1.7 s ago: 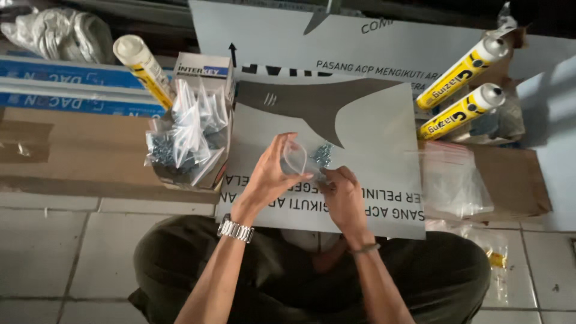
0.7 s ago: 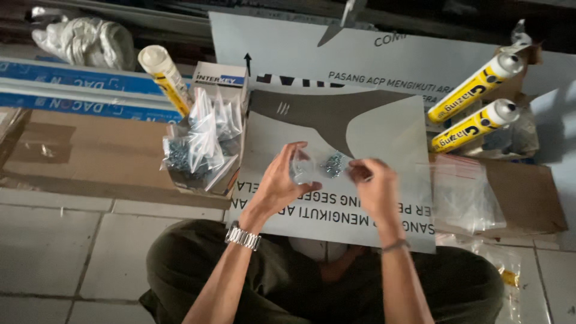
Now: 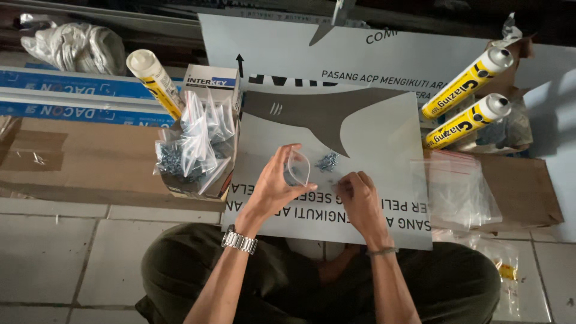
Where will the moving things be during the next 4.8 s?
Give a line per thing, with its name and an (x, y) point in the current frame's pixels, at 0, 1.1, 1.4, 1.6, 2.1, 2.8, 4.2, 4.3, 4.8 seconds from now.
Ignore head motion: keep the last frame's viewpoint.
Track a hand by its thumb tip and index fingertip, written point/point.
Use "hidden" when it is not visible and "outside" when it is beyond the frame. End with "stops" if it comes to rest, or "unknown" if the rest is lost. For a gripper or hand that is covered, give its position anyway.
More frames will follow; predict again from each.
pinch of small metal screws: (335, 184) (292, 160) (292, 171) stops
right hand: (339, 188)/(341, 184) (301, 164)/(294, 157) (303, 165)/(294, 157) (333, 178)/(331, 173) (323, 194)/(324, 193) (320, 178)/(319, 181) (340, 175)/(337, 169) (339, 183)/(333, 175) (329, 171)/(327, 168)

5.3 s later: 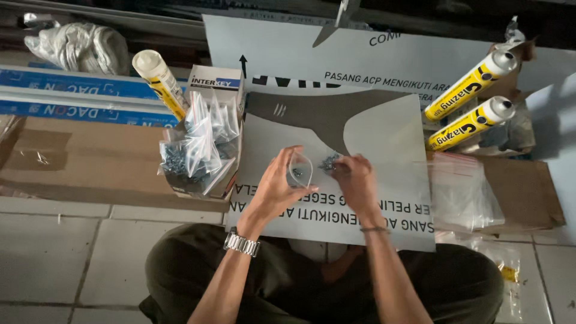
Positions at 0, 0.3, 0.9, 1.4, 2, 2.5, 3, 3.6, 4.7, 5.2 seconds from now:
small clear zip bag: (300, 171) (296, 170) (298, 170) (299, 171) (299, 173) (310, 174) (310, 184) (314, 182) (327, 183) (314, 187)
pinch of small metal screws: (297, 173) (295, 171) (295, 171) (295, 172) (297, 175) (303, 180) (309, 185) (313, 186) hidden (312, 187)
left hand: (316, 190)/(303, 148) (313, 188)/(298, 147) (316, 191)/(299, 149) (315, 190)/(301, 149) (313, 192)/(303, 147) (296, 167)/(302, 155) (305, 170)/(308, 174) (309, 172)/(310, 170) (325, 172)/(323, 180) (302, 178)/(303, 184)
right hand: (330, 172)/(335, 162) (341, 172)/(337, 167) (363, 181)/(358, 174) (361, 179)/(360, 166) (305, 170)/(303, 164) (327, 172)/(323, 164) (310, 170)/(312, 172) (330, 171)/(330, 178) (333, 179)/(334, 182) (329, 179)/(333, 186)

